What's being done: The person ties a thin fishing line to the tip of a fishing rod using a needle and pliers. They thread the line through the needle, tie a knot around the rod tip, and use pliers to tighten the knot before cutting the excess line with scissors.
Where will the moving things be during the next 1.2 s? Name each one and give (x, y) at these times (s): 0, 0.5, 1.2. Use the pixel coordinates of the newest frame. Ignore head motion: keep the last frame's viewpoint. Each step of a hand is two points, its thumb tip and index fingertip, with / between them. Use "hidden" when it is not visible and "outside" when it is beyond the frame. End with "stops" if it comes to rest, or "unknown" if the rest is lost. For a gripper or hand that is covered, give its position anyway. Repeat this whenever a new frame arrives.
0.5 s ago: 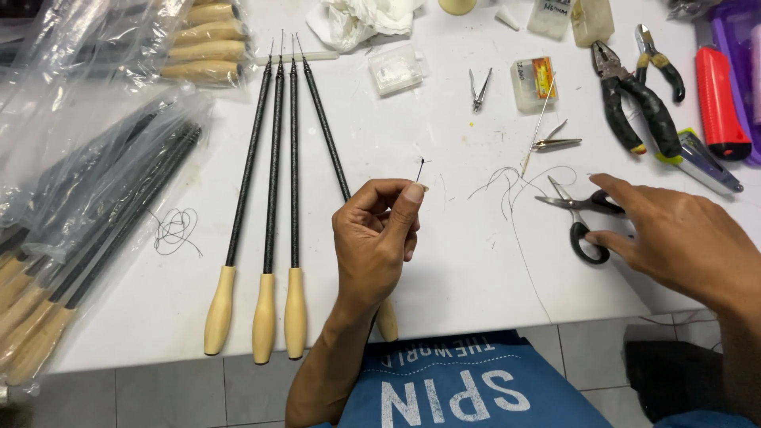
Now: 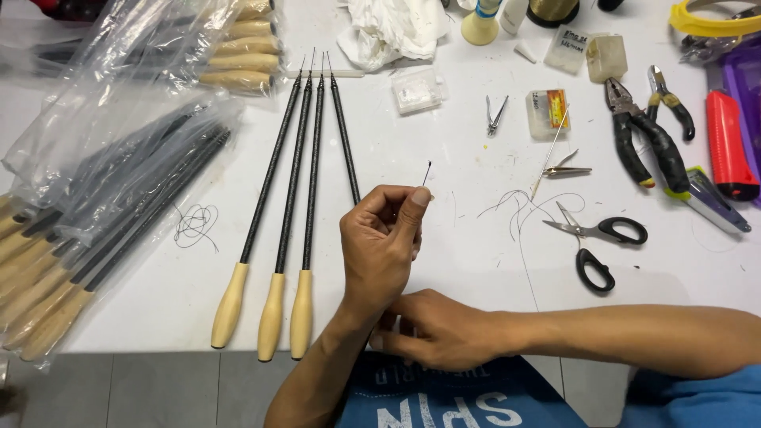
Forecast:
black fishing rod with wooden handle: (424, 178) (357, 324) (377, 235)
left hand: (425, 194)/(428, 206) (402, 167)/(407, 183) (345, 14)/(340, 44)
right hand: (377, 341)/(380, 343) (355, 305)/(366, 335) (350, 154)/(368, 195)

